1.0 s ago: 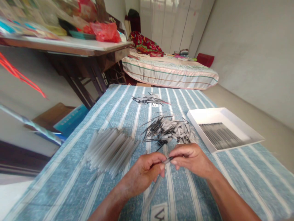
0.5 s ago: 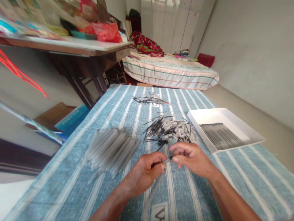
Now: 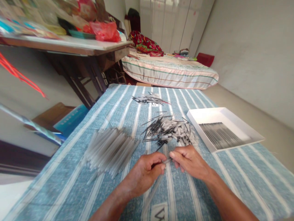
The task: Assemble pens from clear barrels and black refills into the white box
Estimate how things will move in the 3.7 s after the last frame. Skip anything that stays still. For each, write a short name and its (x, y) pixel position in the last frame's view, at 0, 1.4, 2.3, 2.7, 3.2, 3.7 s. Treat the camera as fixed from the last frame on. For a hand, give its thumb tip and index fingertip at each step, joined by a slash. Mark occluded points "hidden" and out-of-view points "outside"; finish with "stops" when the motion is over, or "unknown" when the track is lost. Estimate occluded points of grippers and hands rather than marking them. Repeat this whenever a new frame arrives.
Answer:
clear pen barrel: (164, 163) (164, 159) (146, 152) (144, 147) (146, 147) (149, 152)
left hand: (165, 166)/(169, 170) (165, 163)/(169, 163) (151, 144)/(149, 146) (146, 140)/(142, 141) (146, 141)/(144, 140) (148, 143)/(145, 143)
right hand: (170, 156)/(176, 166) (168, 153)/(175, 165) (169, 157)/(173, 164) (178, 153)/(178, 153) (176, 154)/(177, 156) (163, 168)/(167, 169)

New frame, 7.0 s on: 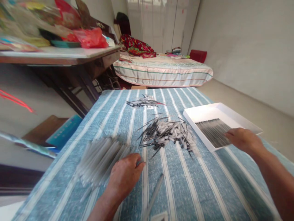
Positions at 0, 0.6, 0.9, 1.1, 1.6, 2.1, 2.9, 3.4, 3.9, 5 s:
clear pen barrel: hidden (142, 160) (141, 158) (141, 160) (142, 163) (142, 166) (140, 156) (147, 158) (153, 161) (156, 167)
left hand: (142, 162)/(140, 166) (139, 164)/(139, 170) (142, 161)/(140, 167) (143, 162)/(142, 168) (144, 164)/(144, 171) (146, 166)/(146, 174) (142, 159)/(145, 157) (150, 160)/(150, 160) (155, 165)/(154, 165) (158, 171)/(158, 174)
right hand: (225, 134)/(228, 139) (169, 153)/(169, 156) (161, 154)/(160, 157) (160, 153)/(160, 156) (162, 151)/(161, 155) (161, 152)/(160, 156) (171, 146)/(171, 149) (166, 148)/(165, 151) (162, 151)/(159, 149) (164, 162)/(164, 164)

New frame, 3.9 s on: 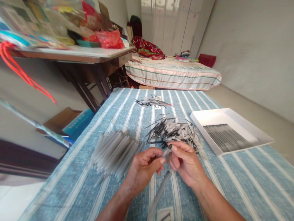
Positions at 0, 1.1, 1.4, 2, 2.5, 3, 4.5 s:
clear pen barrel: (164, 155) (166, 162) (166, 165) (167, 165) (168, 165) (168, 166) (163, 161)
left hand: (165, 159)/(164, 159) (167, 166)/(167, 169) (167, 169)/(167, 173) (167, 169)/(167, 173) (168, 170)/(167, 174) (169, 171)/(167, 174) (165, 163)/(165, 167)
right hand: (173, 147)/(170, 145) (173, 158)/(173, 160) (172, 160)/(179, 171) (172, 161)/(174, 167) (172, 159)/(177, 170) (172, 159)/(179, 172) (174, 149)/(179, 162)

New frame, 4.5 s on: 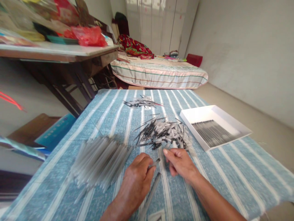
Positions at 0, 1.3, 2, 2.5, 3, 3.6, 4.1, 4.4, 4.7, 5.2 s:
clear pen barrel: (152, 165) (137, 157) (142, 160) (141, 160) (145, 159) (170, 140) (213, 128) (213, 128) (212, 127) (216, 129)
left hand: (155, 167)/(155, 171) (134, 148)/(133, 148) (135, 149)/(134, 149) (137, 149)/(136, 149) (141, 150)/(139, 151) (152, 153)/(149, 149) unknown
right hand: (164, 151)/(170, 164) (169, 164)/(168, 168) (160, 178)/(162, 183) (156, 177)/(160, 183) (156, 173)/(160, 182) (180, 146)/(181, 152) (217, 131)/(216, 133) (216, 130)/(216, 133) (216, 131)/(215, 132) (217, 131)/(218, 135)

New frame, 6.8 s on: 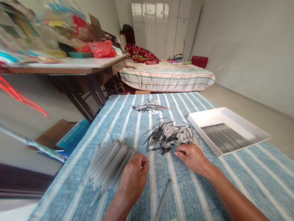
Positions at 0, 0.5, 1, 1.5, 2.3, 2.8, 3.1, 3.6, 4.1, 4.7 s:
clear pen barrel: (147, 160) (152, 158) (151, 159) (152, 161) (157, 161) (152, 159) (151, 161) (151, 159) (155, 160) (164, 166)
black pen refill: hidden hidden hidden hidden (161, 154) (158, 151) (164, 148) hidden hidden hidden
left hand: (146, 162)/(147, 166) (153, 163)/(155, 155) (155, 161)/(156, 156) (155, 162)/(157, 157) (159, 163)/(162, 166) (156, 164)/(158, 156) (154, 165)/(156, 160) (153, 162)/(154, 149) (158, 165)/(160, 152) (165, 171)/(169, 161)
right hand: (176, 152)/(178, 158) (169, 153)/(168, 154) (169, 146)/(168, 146) (171, 141)/(170, 144) (164, 154)/(166, 156) (163, 169)/(154, 160) (179, 151)/(171, 149) (172, 153)/(170, 155) (169, 158)/(170, 160) (172, 161)/(169, 162)

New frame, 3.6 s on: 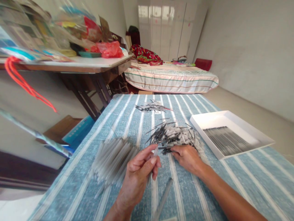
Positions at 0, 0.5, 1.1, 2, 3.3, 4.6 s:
clear pen barrel: (154, 156) (158, 158) (166, 164) (167, 168) stops
left hand: (156, 159)/(157, 146) (160, 163)/(163, 150) (167, 169)/(171, 160) (168, 173)/(174, 173) (169, 174)/(174, 175) (166, 171)/(169, 173)
right hand: (174, 153)/(172, 155) (171, 157)/(172, 159) (174, 159)/(172, 160) (174, 167)/(174, 169) (173, 163)/(178, 171) (171, 161)/(179, 172)

